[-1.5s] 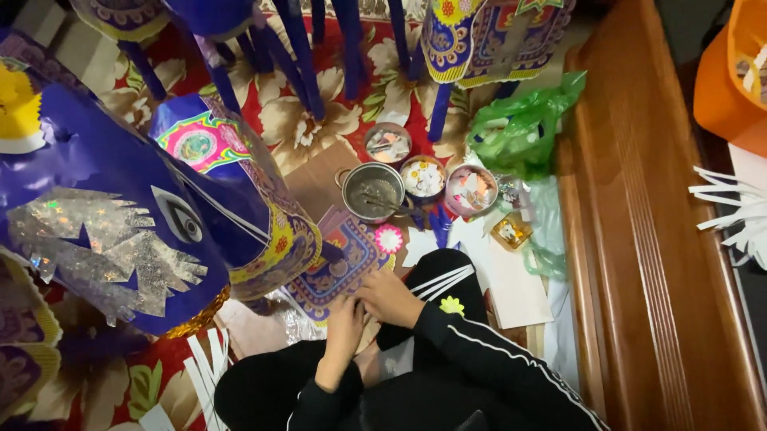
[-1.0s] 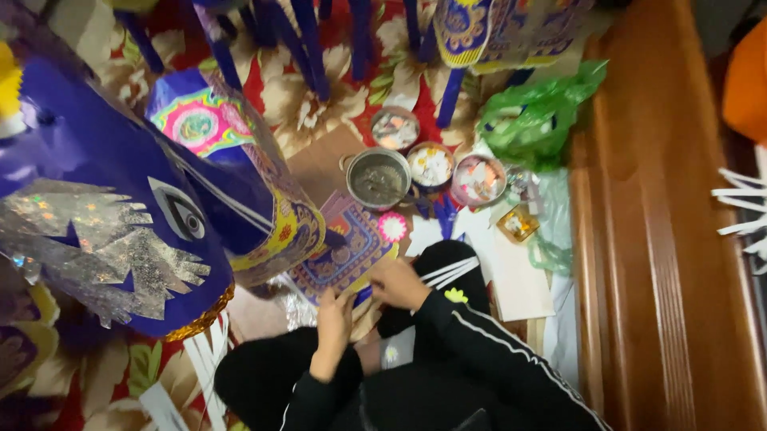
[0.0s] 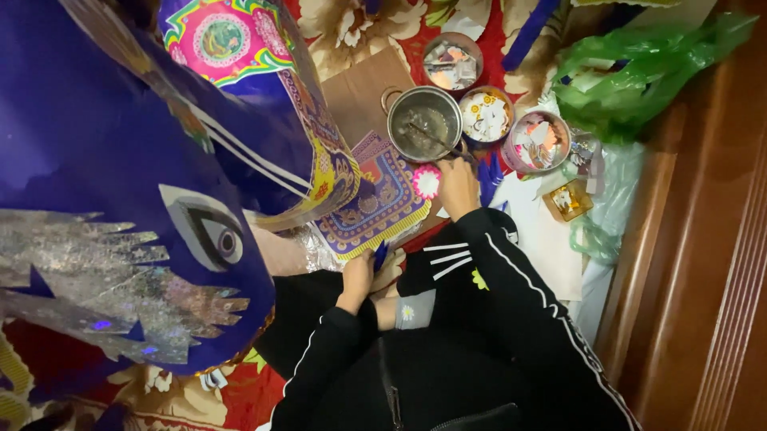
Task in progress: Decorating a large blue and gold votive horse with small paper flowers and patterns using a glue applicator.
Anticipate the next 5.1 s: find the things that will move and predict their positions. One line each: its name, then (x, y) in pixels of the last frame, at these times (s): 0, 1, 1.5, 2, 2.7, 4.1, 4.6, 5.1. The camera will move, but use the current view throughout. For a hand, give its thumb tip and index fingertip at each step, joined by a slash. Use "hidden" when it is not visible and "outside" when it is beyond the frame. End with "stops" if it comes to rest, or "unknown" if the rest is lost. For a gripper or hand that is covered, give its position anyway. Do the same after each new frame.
blue pointed paper cone: (380, 255) (361, 237) (363, 232) (373, 234) (382, 247) (385, 244) (396, 235) (398, 229)
thin glue applicator stick: (431, 139) (427, 143) (408, 241) (416, 230) (418, 136) stops
small gold foil cutout: hidden hidden hidden hidden hidden hidden (517, 198) (404, 234)
left hand: (372, 261)/(373, 256) (357, 233)/(359, 222) (373, 239)/(360, 218) (384, 245)/(372, 221) (388, 260)/(378, 238) (390, 259)/(379, 235) (403, 253)/(391, 228) (408, 251)/(394, 224)
right hand: (444, 175)/(440, 167) (438, 169)/(430, 159) (448, 246)/(439, 241) (458, 227)/(449, 223) (518, 177)/(515, 173) (540, 202)/(535, 192) (512, 202)/(515, 196) (404, 237)/(408, 231)

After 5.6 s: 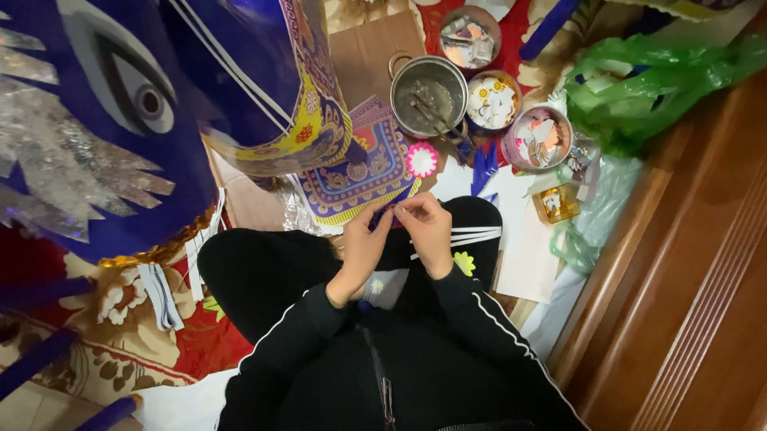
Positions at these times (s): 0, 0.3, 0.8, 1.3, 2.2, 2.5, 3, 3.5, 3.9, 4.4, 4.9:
blue pointed paper cone: (388, 211) (391, 208) (386, 216) (388, 218) (388, 208) (374, 222) hidden hidden hidden hidden hidden
blue pointed paper cone: hidden hidden hidden hidden hidden hidden hidden (384, 235) (369, 185) (378, 171) (376, 178)
thin glue applicator stick: (434, 116) (434, 116) (434, 116) (434, 116) (434, 116) (434, 116) (442, 113) (441, 116) (440, 123) (432, 194) (433, 176)
left hand: (391, 212)/(393, 204) (388, 212)/(392, 207) (389, 215)/(391, 212) (389, 217)/(390, 215) (384, 234)/(387, 209) (366, 234)/(363, 221) (383, 246)/(370, 236) (375, 242)/(373, 235) (367, 186)/(365, 184) (379, 185)/(374, 166) (379, 192)/(372, 175)
right hand: (393, 210)/(396, 206) (393, 209)/(417, 178) (392, 207)/(411, 173) (398, 206)/(413, 178) (398, 202)/(399, 174) (384, 211)/(381, 186) (446, 136)/(446, 135) (444, 144)/(437, 136) (449, 142)/(440, 128) (475, 215)/(460, 202) (472, 196)/(457, 185)

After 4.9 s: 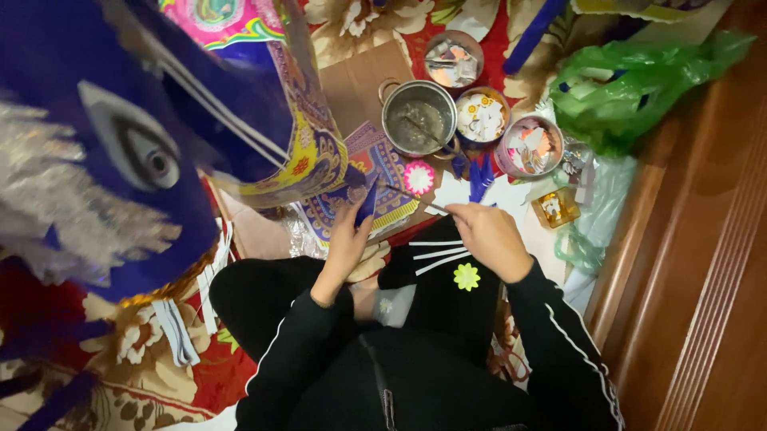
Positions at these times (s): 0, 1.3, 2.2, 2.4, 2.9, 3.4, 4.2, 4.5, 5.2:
blue pointed paper cone: (367, 204) (378, 230) (384, 231) (397, 222) (382, 203) (376, 214) (381, 211) (386, 215) (384, 222)
thin glue applicator stick: (419, 200) (423, 126) stops
small gold foil cutout: hidden hidden (547, 195) (519, 190) (416, 208) (404, 219) (407, 228) (406, 230) (385, 226)
left hand: (370, 217)/(363, 200) (378, 245)/(372, 229) (383, 245)/(377, 227) (401, 240)/(399, 227) (415, 222)/(400, 216) (402, 230)/(394, 226) (400, 230)/(395, 220) (399, 232)/(394, 215) (393, 231)/(395, 224)
right hand: (459, 216)/(445, 206) (539, 208)/(538, 206) (547, 199)/(551, 192) (516, 195)/(522, 189) (416, 216)/(422, 211) (408, 216)/(412, 210) (409, 219)/(412, 210) (409, 224)/(412, 214) (388, 222)/(400, 173)

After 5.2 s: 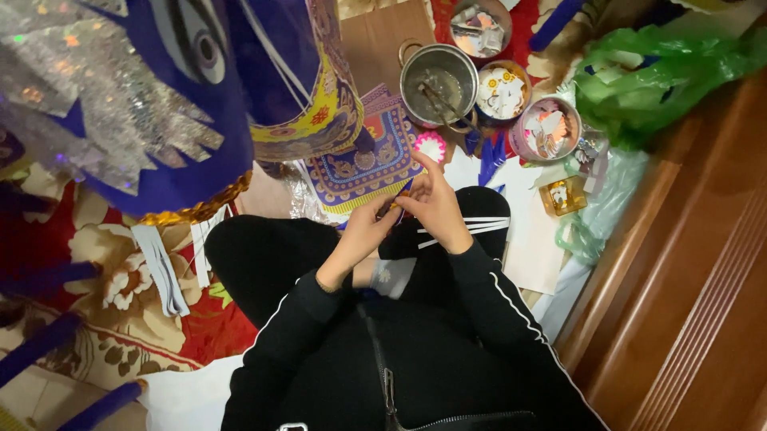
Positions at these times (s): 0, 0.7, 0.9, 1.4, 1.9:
blue pointed paper cone: (393, 201) (384, 208) stops
small gold foil cutout: (394, 205) (387, 213) stops
left hand: (402, 211)/(404, 204) (384, 209)/(389, 208) (382, 213)/(389, 213) stops
right hand: (398, 201)/(414, 152) (386, 201)/(392, 160) (384, 201)/(391, 162) stops

